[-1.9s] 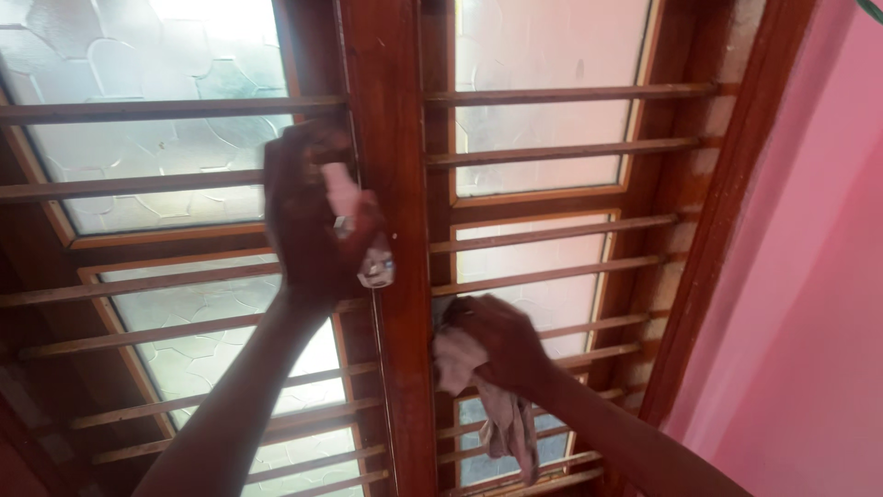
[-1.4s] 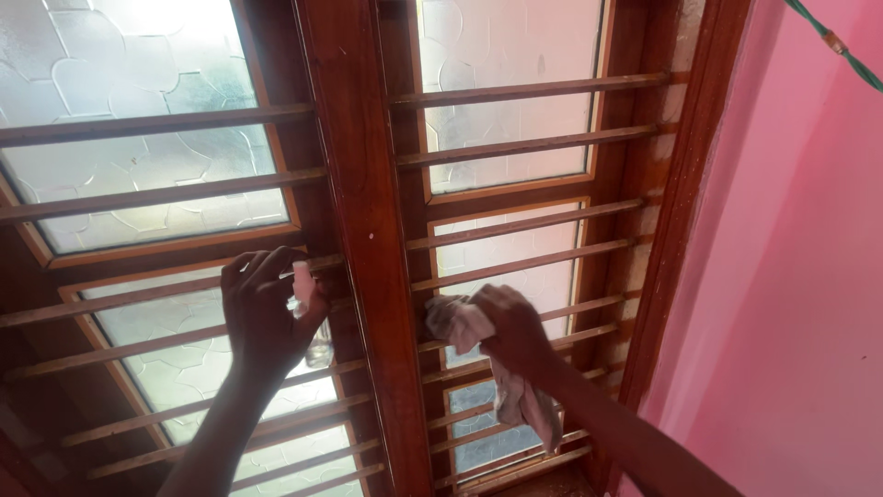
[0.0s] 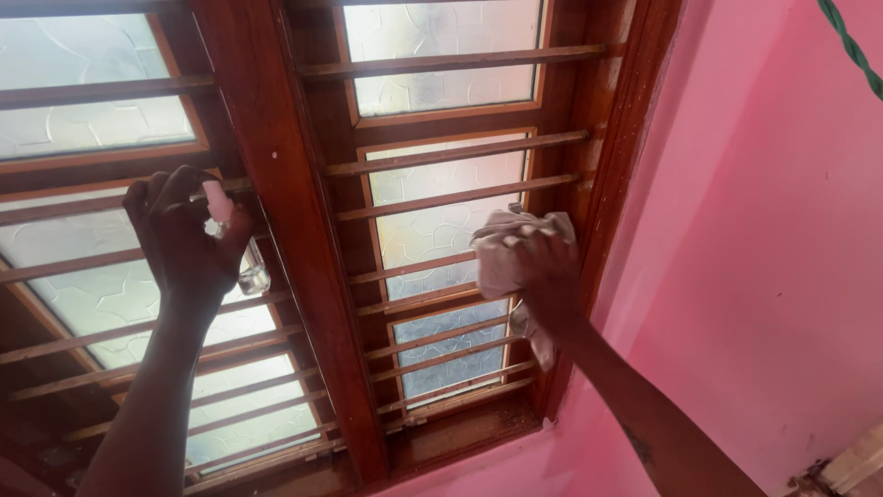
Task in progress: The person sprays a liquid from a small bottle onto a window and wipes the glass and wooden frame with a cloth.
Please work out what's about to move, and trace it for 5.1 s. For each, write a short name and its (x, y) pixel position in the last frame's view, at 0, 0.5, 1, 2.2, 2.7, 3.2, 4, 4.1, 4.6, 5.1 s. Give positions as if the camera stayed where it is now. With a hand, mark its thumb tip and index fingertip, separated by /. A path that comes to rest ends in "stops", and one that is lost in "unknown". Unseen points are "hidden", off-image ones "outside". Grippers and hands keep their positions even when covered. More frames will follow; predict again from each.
small clear spray bottle with pink nozzle: (237, 242) (242, 245) (244, 241) (243, 244) (377, 287) (493, 292) (519, 259) (534, 244) (511, 221) (521, 213)
beige cleaning cloth: (519, 269) (581, 209) (561, 248) (404, 312) (495, 294) (473, 315) (483, 311) (482, 313) (480, 312) (437, 328)
left hand: (237, 211)/(222, 232) (239, 216)/(217, 229) (243, 214)/(223, 230) (244, 221)/(217, 241) (375, 265)/(360, 254) (498, 267)/(490, 276) (463, 285)/(464, 262) (459, 292)/(466, 268) (467, 292)/(465, 264) (410, 310)/(416, 277)
right hand: (529, 254)/(520, 237) (559, 202)/(576, 176) (552, 228)/(575, 202) (419, 330)/(408, 307) (505, 288)/(507, 261) (501, 304)/(490, 262) (507, 273)/(509, 244) (521, 261)/(521, 236) (496, 229)/(490, 206) (499, 228)/(499, 217)

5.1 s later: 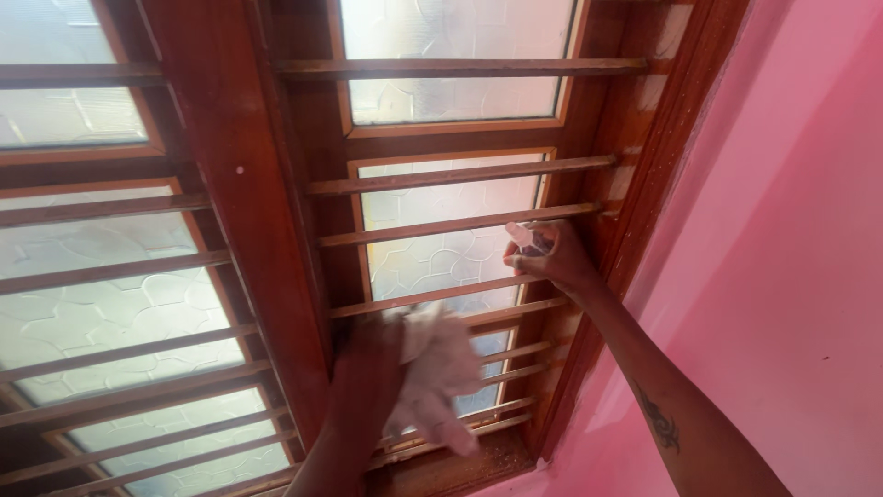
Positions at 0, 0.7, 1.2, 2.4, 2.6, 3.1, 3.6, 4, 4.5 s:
small clear spray bottle with pink nozzle: (533, 242) (527, 243) (532, 242) (542, 246) (541, 246) (539, 244) (543, 242) (542, 241) (549, 356)
beige cleaning cloth: (432, 370) (539, 357) (466, 375) (429, 385) (411, 389) (415, 395) (414, 399) (418, 411) (431, 419)
left hand: (402, 347)/(410, 310) (545, 312)/(541, 288) (467, 335)/(460, 303) (412, 349)/(412, 315) (394, 345)/(388, 324) (416, 339)/(403, 335) (397, 370)/(409, 334) (426, 377)/(415, 362) (434, 371)/(423, 356)
right hand: (507, 258)/(506, 245) (506, 263)/(508, 255) (514, 264)/(512, 259) (527, 267)/(521, 274) (526, 267)/(519, 273) (525, 268)/(522, 268) (528, 260)/(526, 252) (526, 261)/(525, 262) (534, 333)/(528, 322)

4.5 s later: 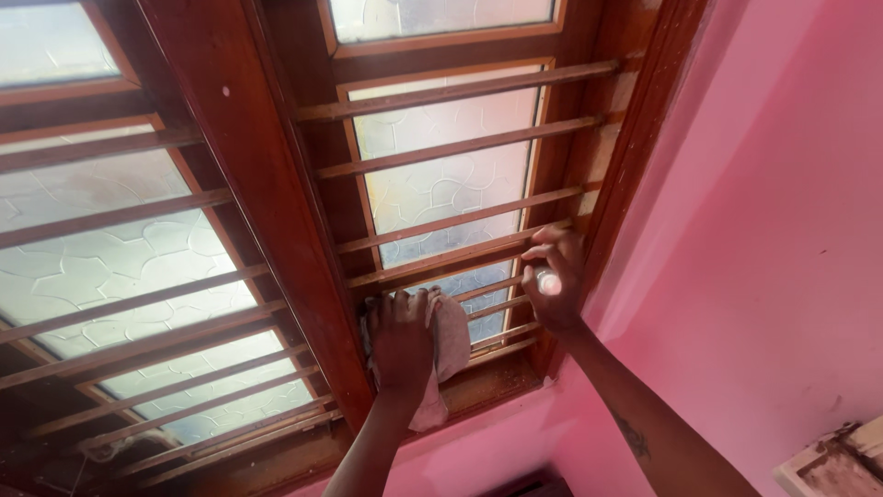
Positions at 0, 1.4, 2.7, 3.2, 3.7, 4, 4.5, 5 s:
small clear spray bottle with pink nozzle: (546, 280) (536, 253) (518, 263) (515, 266) stops
beige cleaning cloth: (433, 348) (510, 331) (408, 338) (412, 361) (416, 354) (439, 365) (479, 357) (484, 356)
left hand: (433, 304)/(421, 290) (512, 279)/(507, 283) (409, 356)/(417, 318) (415, 374)/(415, 339) (452, 335)/(449, 308) (440, 340)/(440, 313) (501, 319)/(518, 288) (483, 321)/(502, 294)
right hand: (531, 259)/(524, 249) (522, 273)/(506, 262) (495, 276)/(495, 273) (492, 284)/(494, 279) (491, 285)/(492, 282) (496, 291)/(496, 286) stops

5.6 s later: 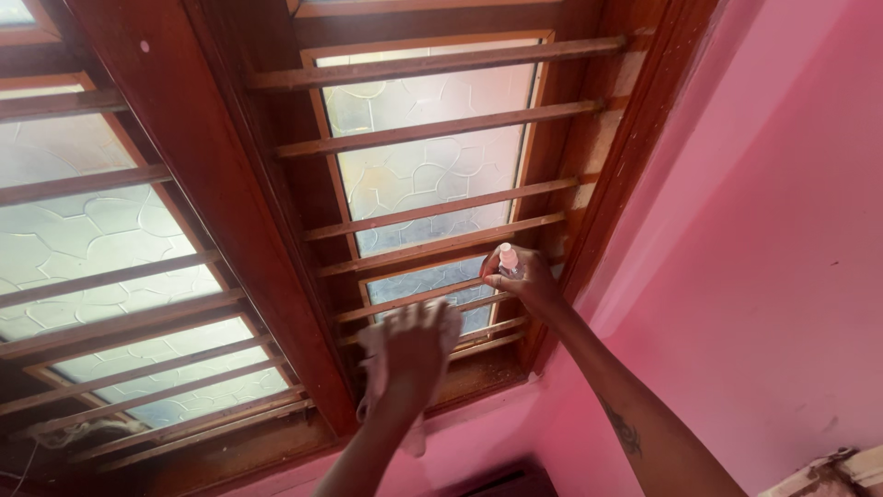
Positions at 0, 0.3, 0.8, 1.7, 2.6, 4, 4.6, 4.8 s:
small clear spray bottle with pink nozzle: (509, 265) (507, 267) (516, 297) (510, 295) (495, 299) (519, 288) (573, 196) (525, 190)
beige cleaning cloth: (404, 362) (468, 343) (404, 367) (414, 382) (469, 377) (502, 371) (468, 292) (386, 260)
left hand: (442, 330)/(446, 297) (507, 323)/(516, 293) (412, 346)/(430, 313) (436, 367)/(438, 336) (487, 348)/(490, 329) (496, 336)/(511, 316) (445, 258)/(464, 227) (374, 239)/(393, 199)
right hand: (486, 282)/(491, 278) (496, 283)/(492, 278) (495, 295)/(495, 290) (500, 317)/(483, 300) (491, 322)/(468, 305) (507, 298)/(491, 290) (535, 208)/(531, 197) (498, 208)/(491, 196)

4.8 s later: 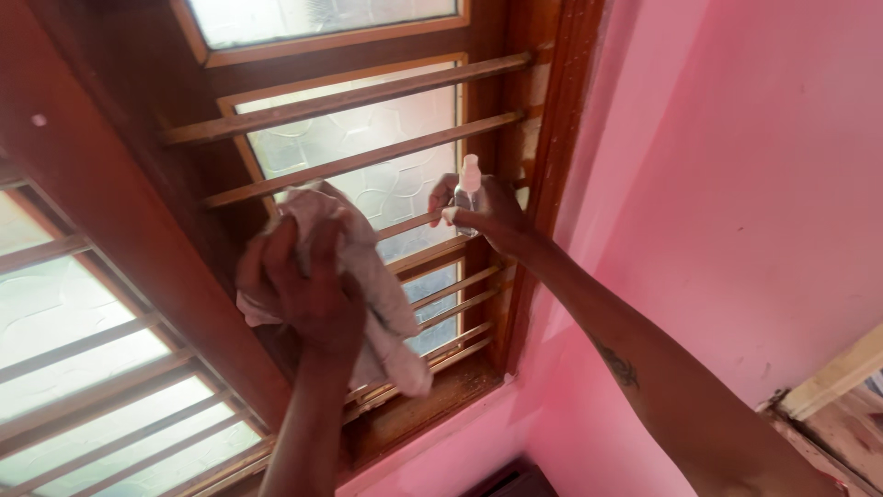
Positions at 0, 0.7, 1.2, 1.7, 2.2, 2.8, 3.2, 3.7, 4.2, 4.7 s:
small clear spray bottle with pink nozzle: (468, 196) (460, 202) (459, 195) (453, 195) (450, 206) (448, 220) (449, 217) (448, 223) (452, 215) (464, 210)
beige cleaning cloth: (345, 283) (268, 324) (327, 383) (348, 464) (358, 473) (405, 461) (440, 420) (452, 415) (366, 298) outside
left hand: (330, 265)/(342, 224) (274, 300)/(243, 276) (330, 372)/(336, 344) (333, 473)/(357, 443) (357, 457)/(361, 429) (393, 444)/(387, 420) (455, 402)/(467, 374) (468, 395)/(467, 376) (360, 280)/(360, 249) outside

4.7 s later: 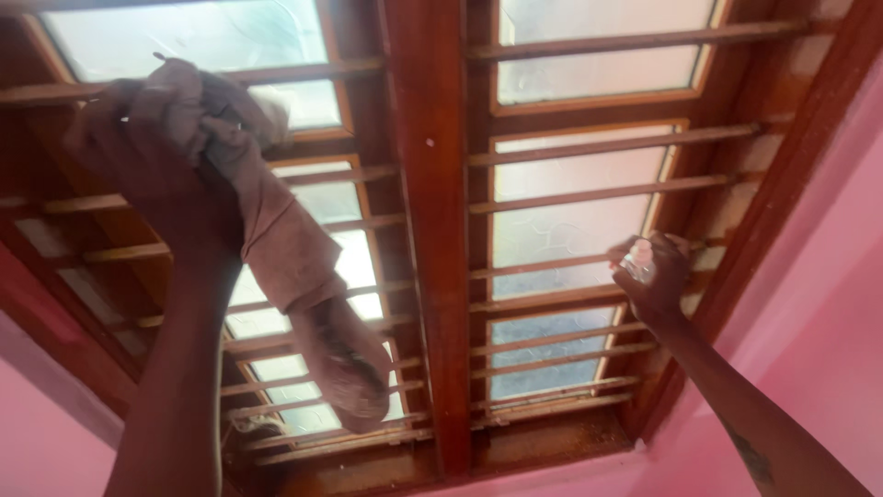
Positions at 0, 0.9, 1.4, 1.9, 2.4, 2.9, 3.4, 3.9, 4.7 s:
small clear spray bottle with pink nozzle: (639, 262) (591, 155) (579, 144) (551, 147) (536, 154) (530, 153) (554, 123) (594, 132) (535, 161)
beige cleaning cloth: (276, 235) (197, 233) (207, 249) (220, 237) (232, 253) (227, 254) (238, 260) (242, 244) (238, 243)
left hand: (209, 122)/(170, 95) (136, 147)/(115, 111) (156, 151)/(134, 131) (170, 153)/(143, 142) (171, 151)/(156, 139) (158, 150)/(143, 152) (167, 160)/(133, 146) (187, 158)/(157, 151) (181, 158)/(155, 159)
right hand: (618, 267)/(617, 257) (552, 149)/(577, 130) (539, 150)/(547, 140) (522, 168)/(534, 144) (518, 182)/(530, 140) (512, 181)/(521, 140) (546, 109)/(508, 89) (724, 27)/(523, 70) (644, 84)/(480, 65)

